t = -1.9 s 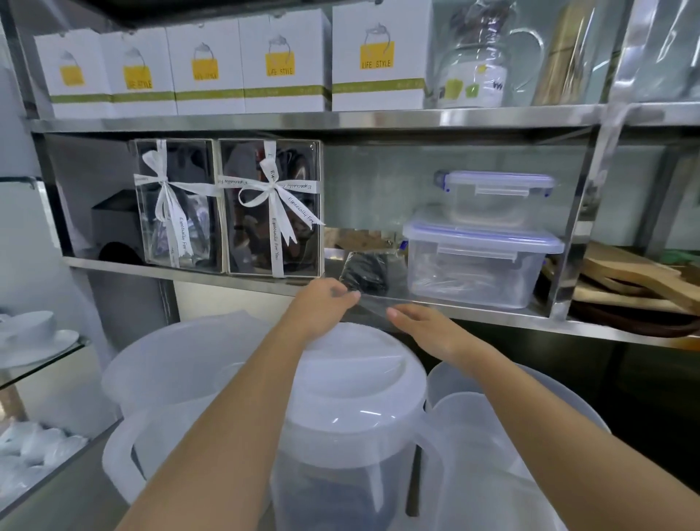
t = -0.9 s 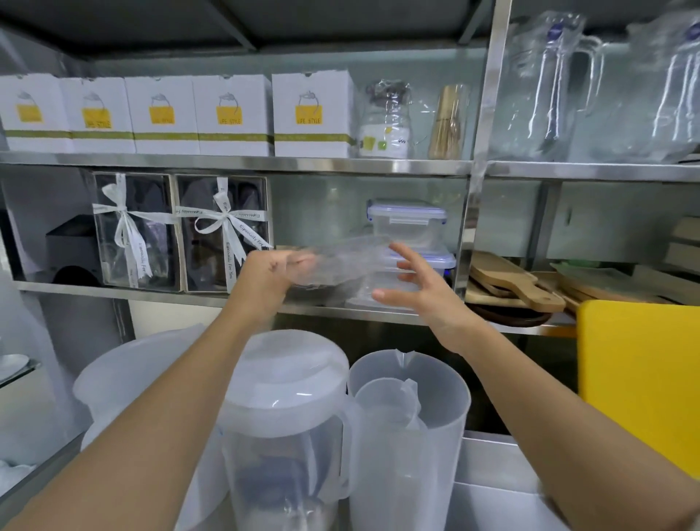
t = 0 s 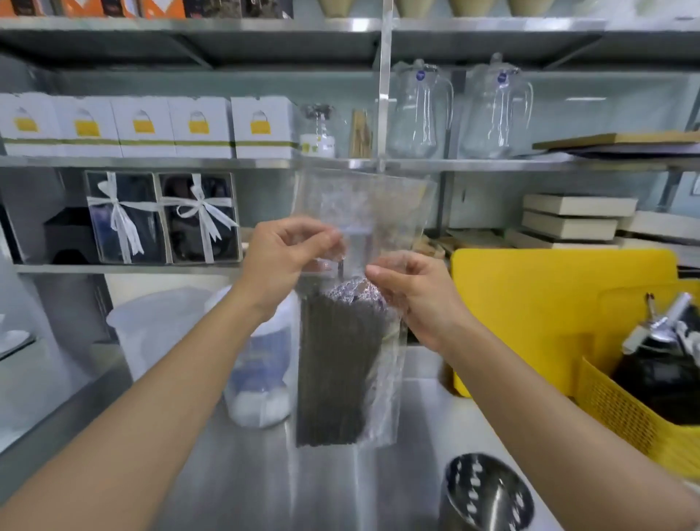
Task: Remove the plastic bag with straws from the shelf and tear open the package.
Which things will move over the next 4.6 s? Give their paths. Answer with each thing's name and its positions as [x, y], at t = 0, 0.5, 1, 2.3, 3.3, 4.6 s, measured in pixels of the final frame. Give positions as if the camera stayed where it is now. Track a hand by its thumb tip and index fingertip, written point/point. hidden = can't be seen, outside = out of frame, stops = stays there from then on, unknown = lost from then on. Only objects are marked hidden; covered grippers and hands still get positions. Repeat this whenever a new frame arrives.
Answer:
clear plastic bag: [352, 307] [363, 474] [483, 435] [636, 431] [639, 440] [631, 448]
large bundle of black straws: [339, 367] outside outside [684, 521] [659, 510] [619, 520]
left hand: [338, 233]/[343, 236] [343, 416]/[335, 400] [494, 408]/[469, 402] [547, 392]/[538, 366] [622, 396]/[649, 402] [548, 397]/[555, 395]
right hand: [365, 274]/[371, 271] [374, 429]/[371, 428] [490, 369]/[521, 386] [691, 418]/[689, 417] [669, 425]/[668, 420] [696, 413]/[695, 392]

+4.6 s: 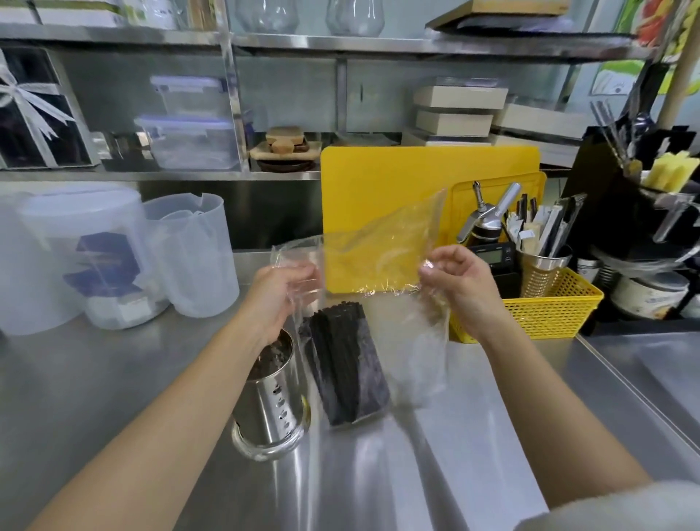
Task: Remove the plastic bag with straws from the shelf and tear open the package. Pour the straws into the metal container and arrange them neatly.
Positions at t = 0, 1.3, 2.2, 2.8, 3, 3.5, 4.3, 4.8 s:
clear plastic bag: [372, 307] [382, 309] [359, 282] [357, 275] [358, 276] [383, 255] [376, 243] [373, 243]
large bundle of black straws: [343, 361] [393, 379] [371, 347] [360, 345] [363, 345] [380, 334] [415, 319] [412, 313]
left hand: [313, 270]/[322, 268] [385, 267]/[433, 210] [357, 207]/[366, 220] [355, 205]/[365, 221] [356, 204]/[364, 213] [357, 182]/[366, 189] [346, 166]/[341, 166] [303, 182]/[297, 189]
right hand: [415, 270]/[429, 255] [438, 306]/[443, 305] [475, 272]/[476, 269] [464, 280]/[464, 277] [464, 276]/[466, 274] [466, 311]/[463, 297] [490, 277]/[488, 280] [485, 260]/[479, 261]

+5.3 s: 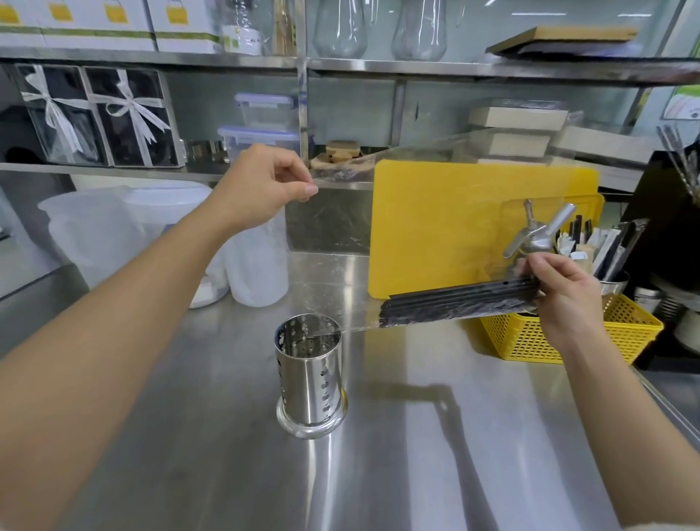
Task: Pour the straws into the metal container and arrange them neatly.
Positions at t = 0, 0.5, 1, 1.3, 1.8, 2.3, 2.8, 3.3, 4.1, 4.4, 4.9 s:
clear plastic bag: [416, 233] [403, 227] [386, 219] [364, 217] [322, 213] [313, 209] [302, 223] [286, 198] [334, 147] [413, 108] [499, 315]
large bundle of black straws: [457, 302] [448, 294] [441, 283] [402, 290] [365, 298] [349, 309] [336, 323] [316, 334] stops
left hand: [319, 188]/[317, 190] [288, 206]/[286, 207] [269, 221]/[266, 219] [246, 232]/[246, 230] [218, 257]/[221, 258] [242, 224]/[243, 223] [227, 244]/[228, 240] [201, 229]/[205, 227] [227, 166]/[232, 164] [294, 129]/[300, 129] [416, 302]/[414, 294]
right hand: [535, 255]/[525, 259] [518, 234]/[515, 242] [499, 216]/[496, 219] [472, 199]/[473, 201] [427, 179]/[427, 182] [417, 157]/[416, 161] [406, 222]/[398, 217] [390, 191]/[386, 194] [437, 148]/[437, 153] [531, 77]/[534, 82] [580, 271]/[580, 274]

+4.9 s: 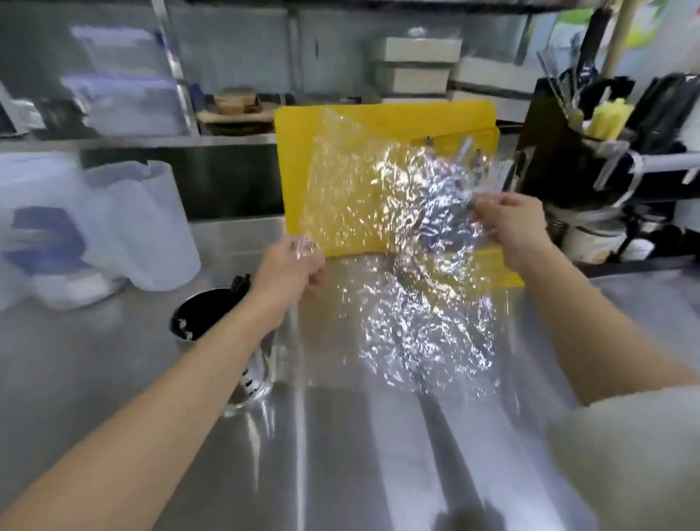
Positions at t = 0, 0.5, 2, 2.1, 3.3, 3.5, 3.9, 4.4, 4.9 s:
clear plastic bag: [402, 257] [399, 382] [271, 339] stops
few black straws: hidden hidden hidden hidden [213, 279] [196, 277] [186, 204] [163, 233] [172, 237]
left hand: [320, 257]/[316, 249] [338, 373]/[324, 358] [202, 333]/[200, 321] [214, 336]/[209, 321] [200, 294]/[204, 287] [180, 260]/[183, 265] [105, 216]/[117, 216] [164, 153]/[183, 156] [176, 152]/[194, 172]
right hand: [471, 202]/[472, 205] [458, 354]/[470, 337] [254, 321]/[245, 318] [239, 329]/[229, 322] [221, 294]/[218, 294] [209, 262]/[206, 262] [214, 156]/[210, 154] [168, 180]/[168, 177] [188, 189]/[177, 162]

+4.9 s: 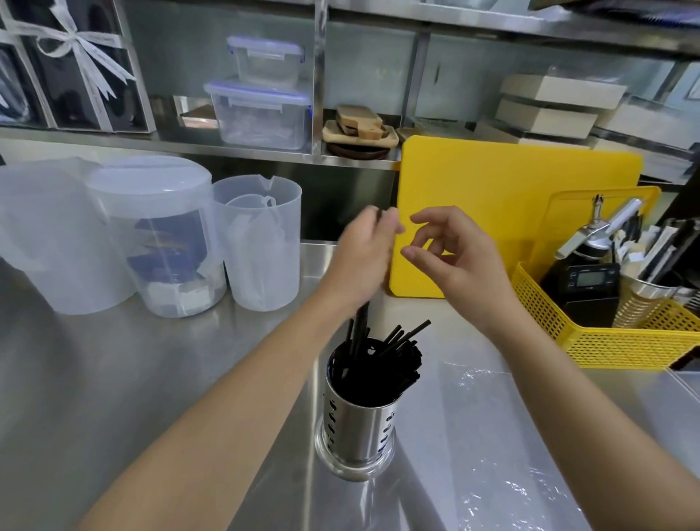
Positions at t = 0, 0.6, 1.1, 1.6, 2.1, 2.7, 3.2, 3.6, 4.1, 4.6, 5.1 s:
few black straws: [365, 296] [378, 266] [442, 274] [390, 331] hidden hidden hidden hidden hidden hidden hidden
pair of black straws: hidden hidden hidden hidden hidden [391, 325] [390, 329] [376, 314] [396, 291] [398, 296] [382, 272]
left hand: [391, 203]/[403, 227] [313, 267]/[306, 252] [341, 264]/[343, 265] [402, 361]/[414, 335] [387, 359]/[401, 347] [373, 308]/[384, 294] [390, 325]/[386, 324] [383, 244]/[378, 249] [407, 254]/[401, 245] [404, 298]/[410, 292] [381, 259]/[387, 258]
right hand: [400, 248]/[408, 221] [406, 320]/[398, 256] [463, 229]/[455, 257] [374, 334]/[383, 329] [389, 365]/[393, 355] [404, 307]/[412, 305] [394, 310]/[394, 316] [393, 280]/[403, 291] [404, 244]/[408, 267] [419, 235]/[419, 251] [384, 284]/[375, 266]

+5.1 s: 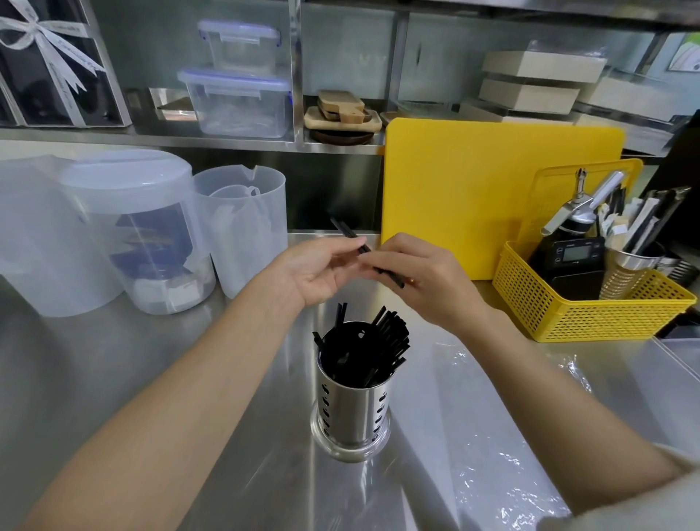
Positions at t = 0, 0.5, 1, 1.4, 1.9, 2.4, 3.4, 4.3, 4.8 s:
pair of black straws: [367, 253] [397, 268] [371, 313] hidden hidden hidden hidden hidden hidden
small bunch of black straws: hidden hidden hidden hidden hidden [380, 323] [371, 294] [367, 271] [372, 271]
left hand: [367, 241]/[372, 240] [388, 280]/[396, 251] [380, 329]/[382, 301] [373, 313]/[371, 297] [388, 301]/[398, 296] [381, 306]/[391, 301] [384, 288]/[390, 284] [379, 274]/[381, 275] [367, 240]/[372, 250]
right hand: [369, 265]/[360, 247] [397, 224]/[401, 241] [369, 285]/[359, 281] [400, 274]/[392, 270] [401, 328]/[393, 323] [390, 322]/[386, 320] [376, 279]/[377, 276] [386, 233]/[392, 237] [363, 275]/[358, 263]

